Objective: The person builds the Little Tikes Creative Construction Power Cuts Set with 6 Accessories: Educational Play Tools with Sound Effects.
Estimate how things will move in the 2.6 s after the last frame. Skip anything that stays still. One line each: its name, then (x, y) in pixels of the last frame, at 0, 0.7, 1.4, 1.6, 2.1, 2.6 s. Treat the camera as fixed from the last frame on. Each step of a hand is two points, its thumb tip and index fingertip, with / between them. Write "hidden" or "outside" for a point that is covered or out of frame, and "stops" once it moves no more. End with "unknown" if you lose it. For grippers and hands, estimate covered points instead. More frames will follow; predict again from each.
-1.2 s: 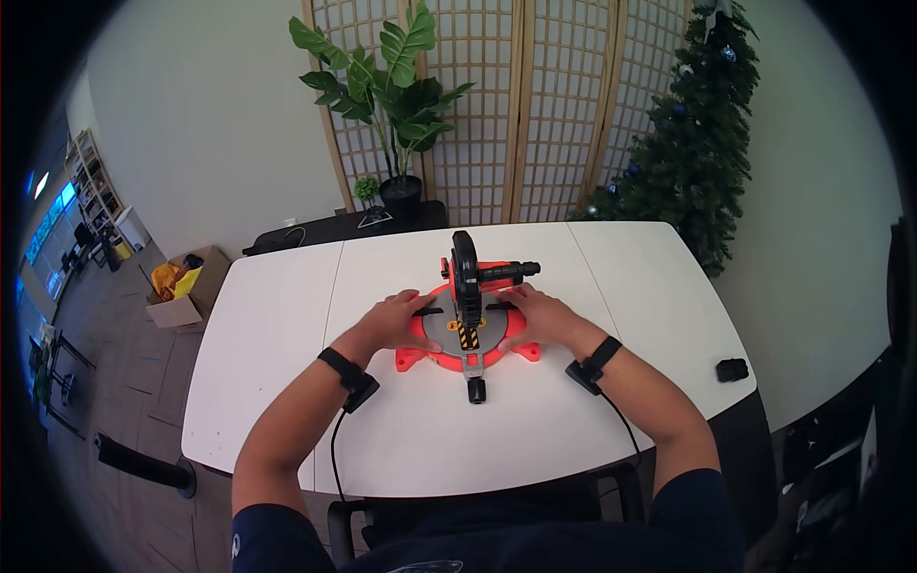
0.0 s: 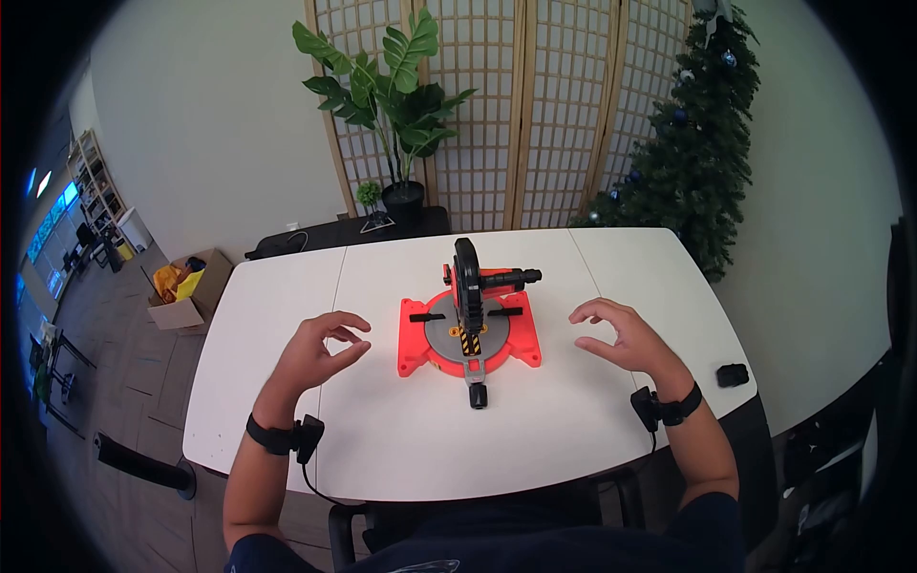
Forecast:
small black toy battery pack: (732, 375) (732, 375) (732, 375) (732, 375) (731, 376) (726, 317)
left hand: (367, 342)/(365, 332) (255, 372)/(248, 365) (194, 382)/(188, 381) (194, 391)/(189, 391) (196, 395)/(190, 395) (186, 371)/(179, 368)
right hand: (579, 338)/(579, 324) (687, 349)/(693, 338) (732, 394)/(738, 348) (734, 399)/(737, 357) (735, 393)/(740, 364) (731, 339)/(734, 307)

